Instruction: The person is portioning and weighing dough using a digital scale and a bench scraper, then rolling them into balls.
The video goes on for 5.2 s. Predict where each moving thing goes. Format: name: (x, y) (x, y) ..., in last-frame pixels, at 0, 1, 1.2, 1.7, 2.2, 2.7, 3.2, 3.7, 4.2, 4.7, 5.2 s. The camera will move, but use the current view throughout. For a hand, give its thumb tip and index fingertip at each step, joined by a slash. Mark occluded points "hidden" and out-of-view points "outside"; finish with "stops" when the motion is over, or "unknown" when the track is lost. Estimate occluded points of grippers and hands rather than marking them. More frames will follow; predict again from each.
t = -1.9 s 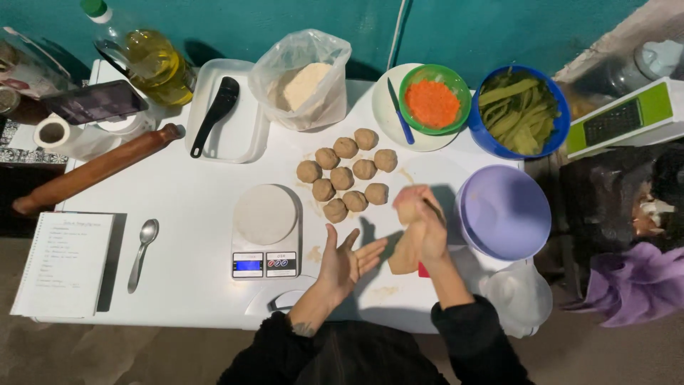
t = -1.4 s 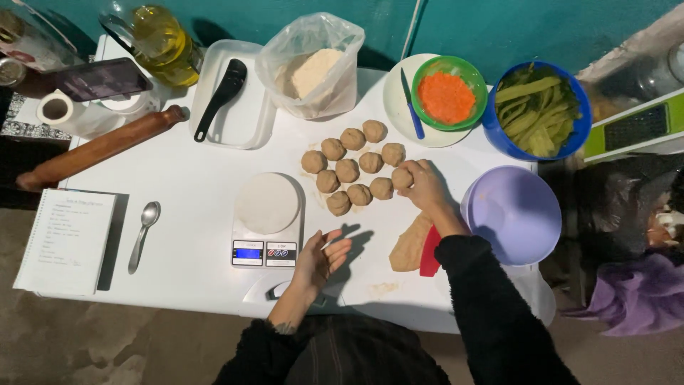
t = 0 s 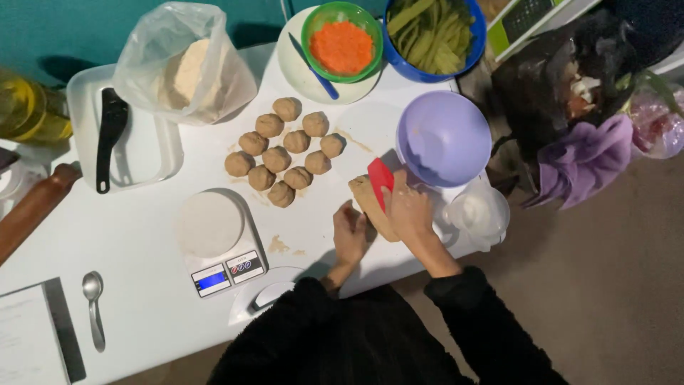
red bench scraper: (381, 181) (350, 153) (359, 166) (367, 193) (372, 229) (392, 230) (405, 249) (379, 253) (313, 257) (324, 281) (318, 290)
large dough slab: (371, 205) (356, 190) (369, 209) (361, 200) (390, 203) stops
dough strip: hidden hidden hidden hidden (358, 198) (364, 189) (367, 234) (334, 235) (349, 225) (335, 235) (321, 247)
dough portion: hidden hidden hidden hidden hidden hidden hidden hidden hidden (269, 232) (214, 227)
left hand: (363, 216)/(348, 204) (371, 203)/(350, 180) (368, 205)/(349, 181) (368, 209)/(350, 184) (366, 210)/(350, 186) (371, 202)/(349, 166) (352, 245)/(348, 217) (335, 253)/(311, 239) (324, 253)/(313, 238) (272, 250)/(247, 239) (257, 268)/(237, 248)
right hand: (385, 188)/(401, 179) (353, 182)/(367, 179) (370, 191)/(378, 179) (370, 204)/(378, 192) (375, 223)/(380, 221) (390, 237)/(392, 226) (404, 237)/(415, 224) (388, 224)/(396, 213) (328, 247)/(336, 231) (344, 243)/(350, 222) (366, 231)/(373, 215)

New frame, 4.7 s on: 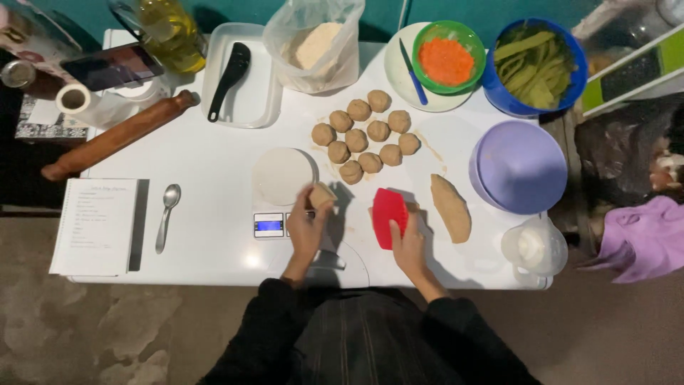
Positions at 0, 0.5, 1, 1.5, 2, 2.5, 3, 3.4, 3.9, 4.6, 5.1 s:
red bench scraper: (389, 217) (409, 214) (374, 212) (368, 214) (373, 211) (375, 208) (399, 207) (386, 214) (398, 208) (404, 218) (405, 217)
dough strip: (387, 212) (371, 215) (366, 215) (361, 215) (356, 214) (404, 211) (367, 216) stops
dough portion: (321, 197) (276, 177) stops
small dough scrap: hidden hidden hidden hidden hidden hidden (318, 197) (295, 185) (266, 170) stops
left hand: (329, 202)/(311, 185) (313, 211)/(304, 187) (319, 256)/(318, 245) (315, 255)/(315, 243) (355, 232)/(348, 203) (372, 225)/(370, 213) (332, 200)/(315, 190) (268, 181)/(263, 159) (347, 272)/(346, 263) (345, 263)/(344, 247) (341, 257)/(342, 242)
right hand: (393, 219)/(404, 204) (419, 214)/(430, 201) (382, 213)/(385, 210) (377, 214)/(380, 209) (375, 217)/(387, 213) (376, 221)/(387, 218) (405, 210)/(414, 203) (391, 215)/(400, 205) (405, 209)/(413, 188) (411, 220)/(419, 198) (413, 218)/(420, 200)

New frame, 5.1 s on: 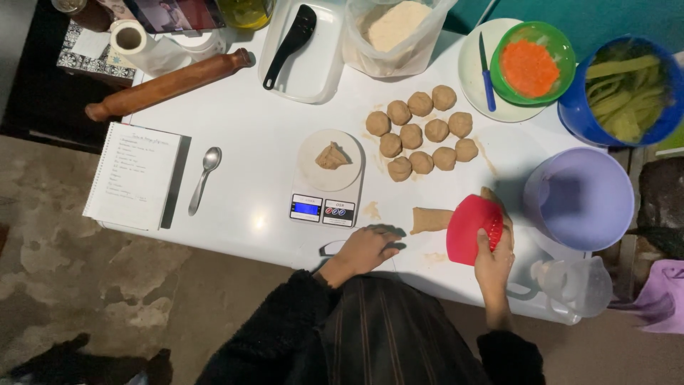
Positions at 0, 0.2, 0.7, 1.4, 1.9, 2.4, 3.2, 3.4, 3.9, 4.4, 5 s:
red bench scraper: (473, 228) (488, 222) (484, 219) (437, 219) (414, 212) (466, 224) (501, 227) (500, 227) (500, 229) (468, 220) (412, 201)
small dough scrap: (340, 154) (340, 154) (341, 155) (407, 206) (397, 207) (407, 208) stops
left hand: (398, 255)/(399, 239) (363, 203)/(372, 189) (343, 159)/(340, 137) (406, 210)/(403, 202) (400, 213)/(393, 204) (343, 159)/(341, 133) (398, 256)/(402, 249) (398, 255)/(401, 247) (354, 172)/(357, 148) (412, 214)/(409, 195) (400, 212)/(397, 209)
right hand: (483, 231)/(494, 213) (491, 225)/(505, 220) (485, 223)/(496, 218) (434, 226)/(449, 217) (412, 217)/(425, 210) (469, 226)/(476, 220) (490, 234)/(541, 227) (490, 236)/(541, 228) (492, 238)/(533, 228) (471, 221)/(486, 218) (409, 213)/(419, 204)

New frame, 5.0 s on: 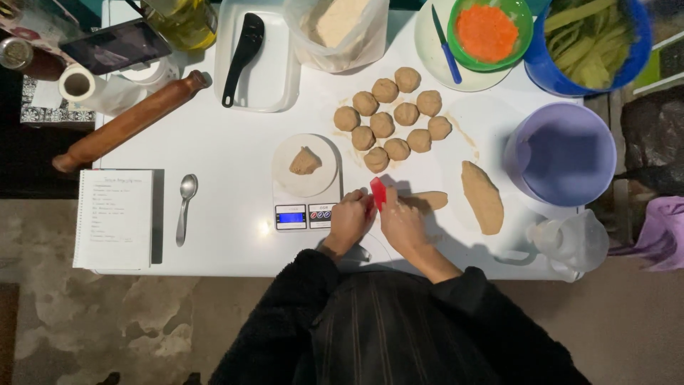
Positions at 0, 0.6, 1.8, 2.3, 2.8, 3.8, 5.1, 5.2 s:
red bench scraper: (378, 194) (428, 213) (476, 201) (485, 206) stops
dough portion: (305, 161) hidden hidden (391, 180) (410, 185) (421, 179) (364, 192) (391, 203)
left hand: (375, 205)/(372, 202) (310, 167)/(301, 147) (325, 170)/(310, 140) (382, 173)/(367, 157) (393, 199)/(371, 157) (417, 222)/(405, 175) (335, 175)/(372, 177) (354, 178)/(399, 176)
right hand: (383, 205)/(391, 194) (439, 209)/(445, 202) (475, 201)/(517, 186) (386, 194)/(402, 155) (461, 168)/(408, 164) (497, 141)/(412, 150) (402, 233)/(410, 183) (388, 214)/(400, 175)

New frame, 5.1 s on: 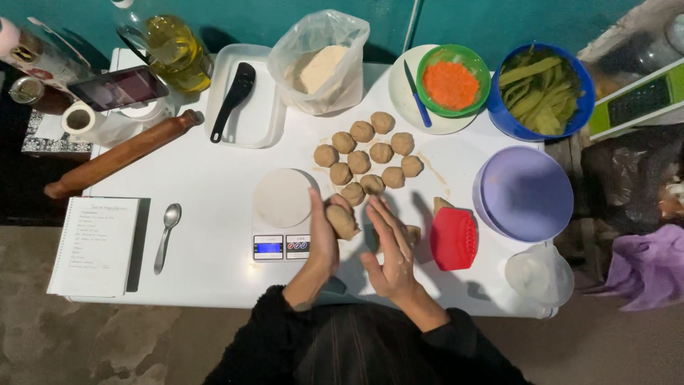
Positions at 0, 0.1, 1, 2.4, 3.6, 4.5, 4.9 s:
red bench scraper: (454, 237) (454, 237) (454, 237) (405, 235) (434, 240) (441, 229) (438, 230)
dough strip: (413, 234) (413, 234) hidden (389, 231) stops
dough portion: (341, 220) (364, 230) (376, 233) (413, 185) stops
small dough scrap: (350, 226) (350, 226) (350, 226) (350, 226) (350, 226) (350, 226) (317, 209)
left hand: (311, 201)/(347, 205) (327, 204)/(372, 205) (344, 189)/(383, 202) (388, 248)/(386, 219) (285, 201)/(263, 182) (346, 280)/(348, 269) (339, 239)/(342, 219)
right hand: (362, 251)/(372, 206) (351, 234)/(363, 199) (371, 244)/(381, 203) (407, 236)/(417, 228) (443, 237)/(452, 227) (443, 235)/(465, 230) (434, 236)/(456, 225)

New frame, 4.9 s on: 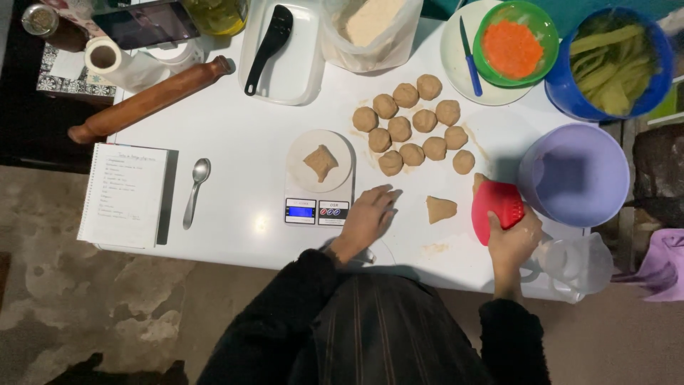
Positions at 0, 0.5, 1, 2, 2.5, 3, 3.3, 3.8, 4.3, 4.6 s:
red bench scraper: (497, 210) (496, 208) (498, 206) (496, 201) (537, 232) stops
dough portion: (321, 161) (321, 161) (321, 161) (374, 190) (402, 205) (394, 198) (389, 193) (468, 211) (363, 182) hidden
small dough scrap: (362, 177) (321, 149) (320, 158) hidden hidden hidden hidden hidden hidden hidden
left hand: (392, 212)/(397, 192) (316, 169)/(315, 153) (392, 249)/(390, 246) (334, 166)/(320, 139) (394, 208)/(393, 177) (426, 238)/(428, 184) (408, 190)/(391, 198) (418, 208)/(410, 181) (352, 164)/(370, 197) (357, 176)/(429, 167)
right hand: (487, 215)/(515, 205) (488, 213)/(520, 205) (490, 211)/(521, 201) (488, 206)/(523, 196) (382, 208)/(400, 190) (491, 173)/(416, 171) (447, 228)/(422, 192) (505, 184)/(468, 207) (438, 236)/(421, 197) (436, 184)/(442, 182)

